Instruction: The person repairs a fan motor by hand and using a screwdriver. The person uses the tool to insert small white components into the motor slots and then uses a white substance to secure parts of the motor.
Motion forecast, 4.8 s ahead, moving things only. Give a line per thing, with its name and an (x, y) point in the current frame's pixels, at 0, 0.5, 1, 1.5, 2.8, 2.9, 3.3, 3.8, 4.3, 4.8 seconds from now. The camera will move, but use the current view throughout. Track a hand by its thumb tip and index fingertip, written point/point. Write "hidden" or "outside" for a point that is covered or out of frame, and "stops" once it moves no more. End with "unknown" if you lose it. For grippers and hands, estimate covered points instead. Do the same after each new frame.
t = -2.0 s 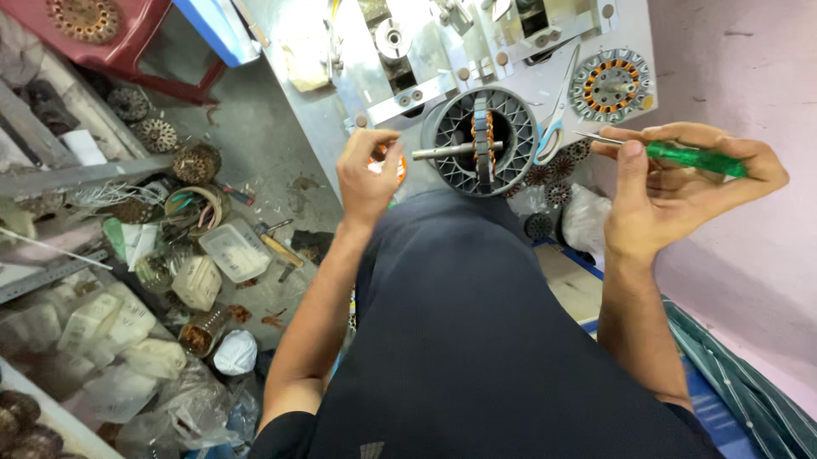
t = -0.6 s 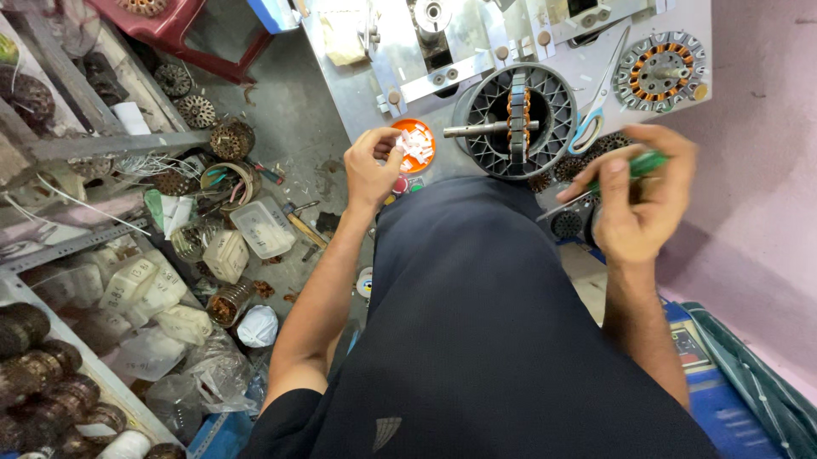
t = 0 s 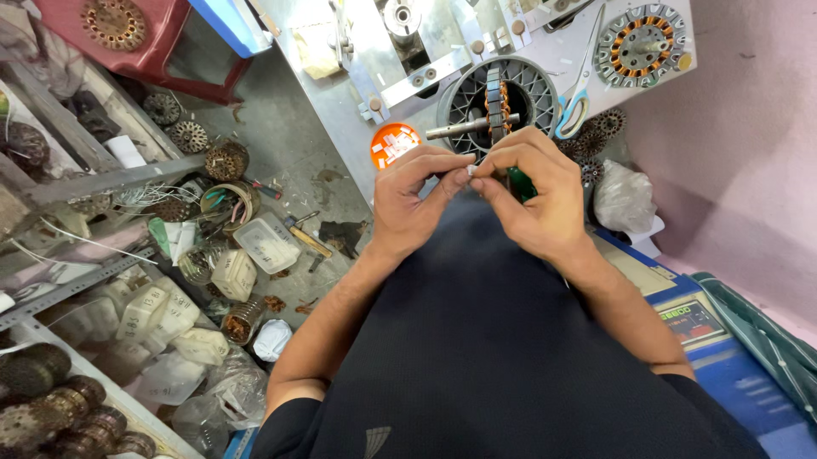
green-handled screwdriver: (518, 185) (511, 191) (510, 193) (530, 183) (550, 195) (550, 197) (538, 195) (548, 169) (532, 171) (537, 150)
copper-wound fan motor stator with shaft: (497, 115) (497, 115) (497, 115) (497, 115) (497, 115) (497, 115) (497, 115) (496, 136) stops
small white insulation piece: (472, 170) (478, 179) (475, 175) (479, 165) (500, 182) (500, 183) (499, 173) (510, 139) (506, 138) (505, 130)
left hand: (465, 173)/(467, 157) (473, 188)/(473, 171) (471, 184)/(459, 175) (393, 150)/(385, 143) (494, 190)/(493, 171) (493, 189)/(492, 176) (494, 176)/(489, 166) (491, 144)/(509, 104) (493, 145)/(502, 111) (485, 139)/(500, 111)
right hand: (478, 179)/(484, 167) (481, 185)/(489, 177) (477, 179)/(486, 171) (489, 164)/(488, 156) (510, 182)/(517, 174) (509, 184)/(515, 175) (507, 172)/(512, 165) (516, 145)/(523, 137) (509, 143)/(515, 137) (513, 140)/(514, 136)

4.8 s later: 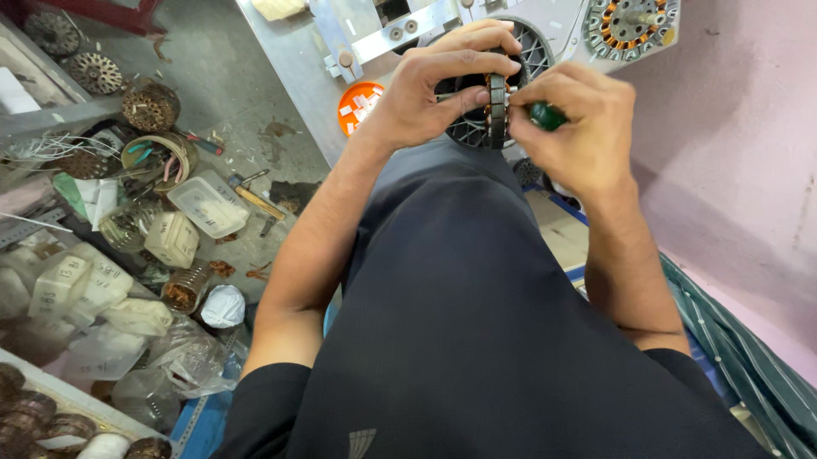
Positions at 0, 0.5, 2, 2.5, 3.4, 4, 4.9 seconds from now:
green-handled screwdriver: (545, 117) (539, 112) (612, 85) (594, 121) (526, 157) (551, 129) (576, 89)
left hand: (486, 101)/(508, 69) (487, 101)/(510, 63) (507, 164)/(514, 47) (499, 160)/(513, 21) (483, 109)/(508, 48) (481, 108)/(495, 63) (475, 97)/(496, 56)
right hand: (517, 104)/(521, 99) (512, 105)/(516, 91) (634, 72)/(665, 51) (566, 116)/(677, 110) (510, 140)/(549, 179) (530, 125)/(595, 142) (555, 86)/(631, 76)

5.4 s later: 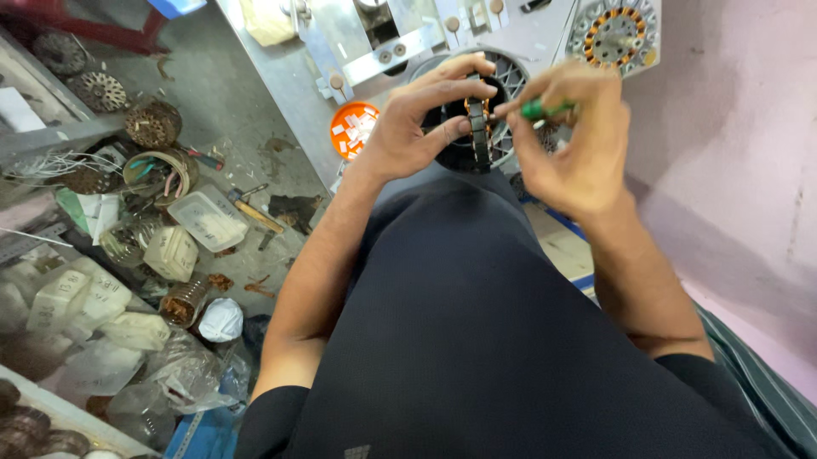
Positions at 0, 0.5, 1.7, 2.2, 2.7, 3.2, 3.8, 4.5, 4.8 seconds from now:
green-handled screwdriver: (530, 112) (671, 115) (628, 155) (608, 194) (542, 192) (449, 189) (488, 199) (564, 183) (563, 163)
copper-wound fan motor stator with shaft: (477, 125) (491, 109) (491, 109) (491, 109) (491, 109) (491, 109) (491, 109) (491, 109) (493, 129)
small white insulation piece: hidden hidden hidden (442, 137) (484, 181) (414, 180) (438, 187) (523, 155) (520, 131)
left hand: (476, 126)/(491, 88) (357, 135)/(355, 124) (361, 125)/(359, 119) (427, 145)/(426, 136) (451, 191)/(448, 183) (347, 125)/(344, 127) (424, 190)/(422, 181) (487, 158)/(488, 136) (480, 140)/(511, 85)
right hand: (519, 103)/(558, 88) (637, 113)/(733, 103) (605, 152)/(670, 147) (582, 173)/(572, 158) (495, 182)/(501, 178) (428, 184)/(431, 177) (447, 189)/(449, 178) (531, 159)/(541, 148) (527, 139)/(537, 129)

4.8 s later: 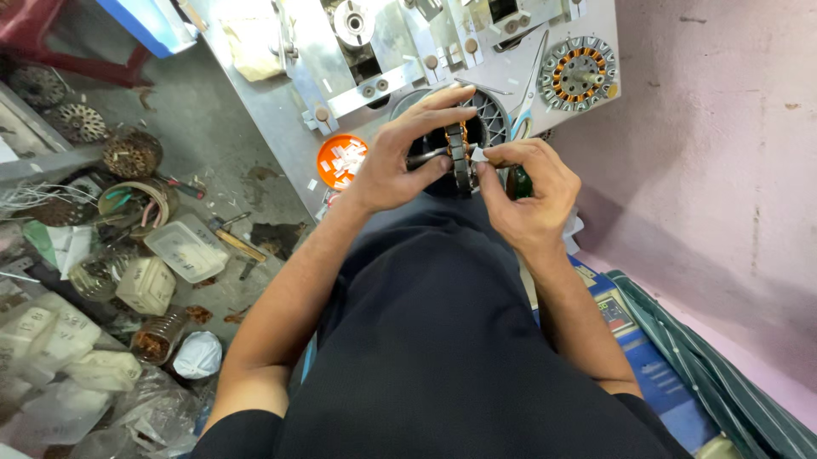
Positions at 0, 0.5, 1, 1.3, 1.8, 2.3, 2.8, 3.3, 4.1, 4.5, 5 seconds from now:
green-handled screwdriver: (520, 182) (500, 181) (496, 171) (519, 154) (521, 131) (515, 149) (531, 149) (530, 183) (496, 197) (497, 177) (524, 137)
copper-wound fan motor stator with shaft: (460, 153) (459, 154) (464, 155) (467, 156) (478, 158) (472, 160) (458, 151) (453, 146) (451, 152) stops
left hand: (443, 163)/(466, 112) (449, 157)/(464, 117) (449, 156)/(461, 128) (446, 162)/(462, 127) (450, 175)/(466, 130) (446, 166)/(462, 131) (472, 202)/(459, 91) (465, 189)/(469, 101) (448, 169)/(463, 127) stops
right hand: (486, 162)/(493, 152) (474, 158)/(478, 149) (471, 162)/(473, 147) (480, 167)/(474, 149) (486, 159)/(487, 143) (475, 155)/(476, 142) (547, 132)/(570, 102) (505, 177)/(590, 177) (483, 184)/(527, 217) (482, 171)/(515, 182) (499, 139)/(552, 118)

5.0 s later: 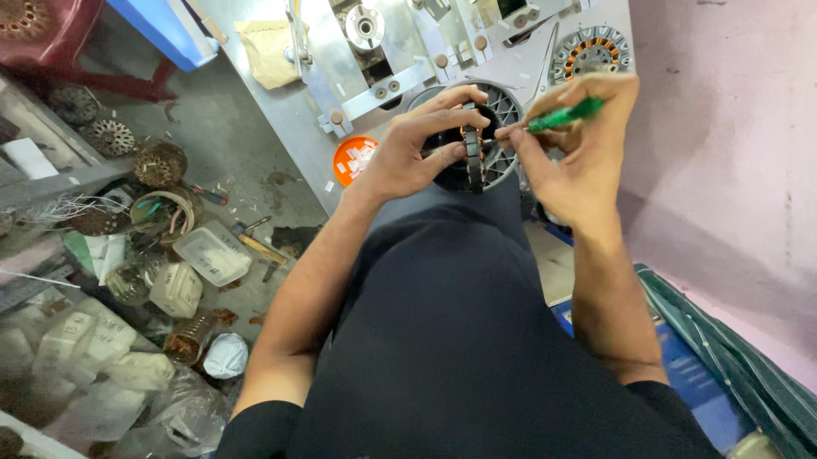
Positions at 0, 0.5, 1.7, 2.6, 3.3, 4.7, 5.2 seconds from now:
green-handled screwdriver: (541, 124) (553, 147) (562, 184) (526, 213) (545, 186) (536, 184) (520, 184)
small white insulation piece: hidden hidden (314, 167) (485, 200) (506, 152) (488, 153) (485, 153)
left hand: (462, 154)/(482, 122) (459, 149)/(464, 111) (313, 166)/(311, 165) (473, 202)/(478, 193) (471, 156)/(474, 120) (466, 170)/(481, 130) (468, 158)/(482, 129)
right hand: (516, 127)/(570, 102) (528, 147)/(591, 134) (545, 171)/(538, 151) (490, 200)/(496, 193) (518, 153)/(520, 148) (492, 160)/(497, 152) (489, 164)/(488, 151)

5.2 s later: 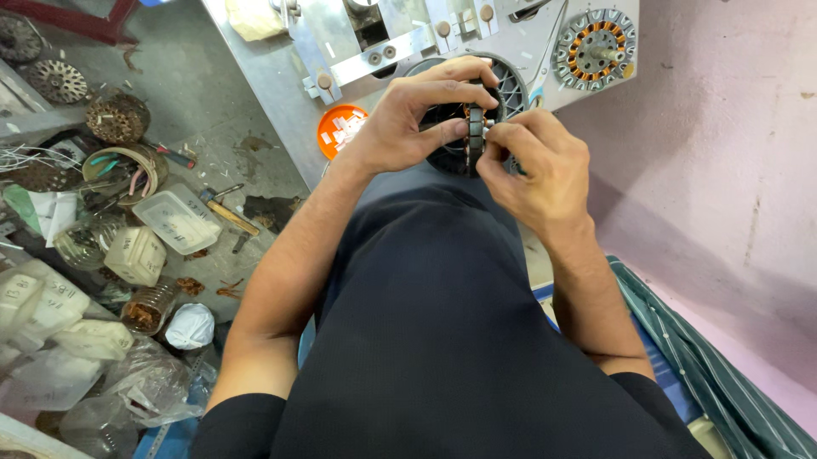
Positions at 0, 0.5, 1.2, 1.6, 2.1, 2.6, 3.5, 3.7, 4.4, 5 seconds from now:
green-handled screwdriver: (521, 166) (555, 126) (542, 117) (565, 119) (568, 151) (533, 177) (559, 89) (540, 84) (596, 147) (573, 166)
copper-wound fan motor stator with shaft: (475, 130) (475, 128) (476, 131) (478, 127) (483, 123) (484, 121) (475, 114) (476, 114) (494, 120) (494, 120)
left hand: (468, 134)/(487, 104) (466, 148)/(490, 99) (455, 145)/(487, 101) (493, 187)/(508, 62) (490, 176)/(513, 65) (474, 135)/(498, 89) (467, 119)/(489, 87) (467, 117)/(490, 82) (362, 140)/(353, 127) (355, 146)/(350, 143)
right hand: (490, 143)/(492, 128) (496, 138)/(496, 120) (494, 138)/(502, 117) (583, 115)/(611, 87) (543, 145)/(626, 148) (512, 160)/(555, 196) (529, 93)/(597, 55) (523, 97)/(572, 68) (571, 139)/(637, 123) (550, 161)/(604, 143)

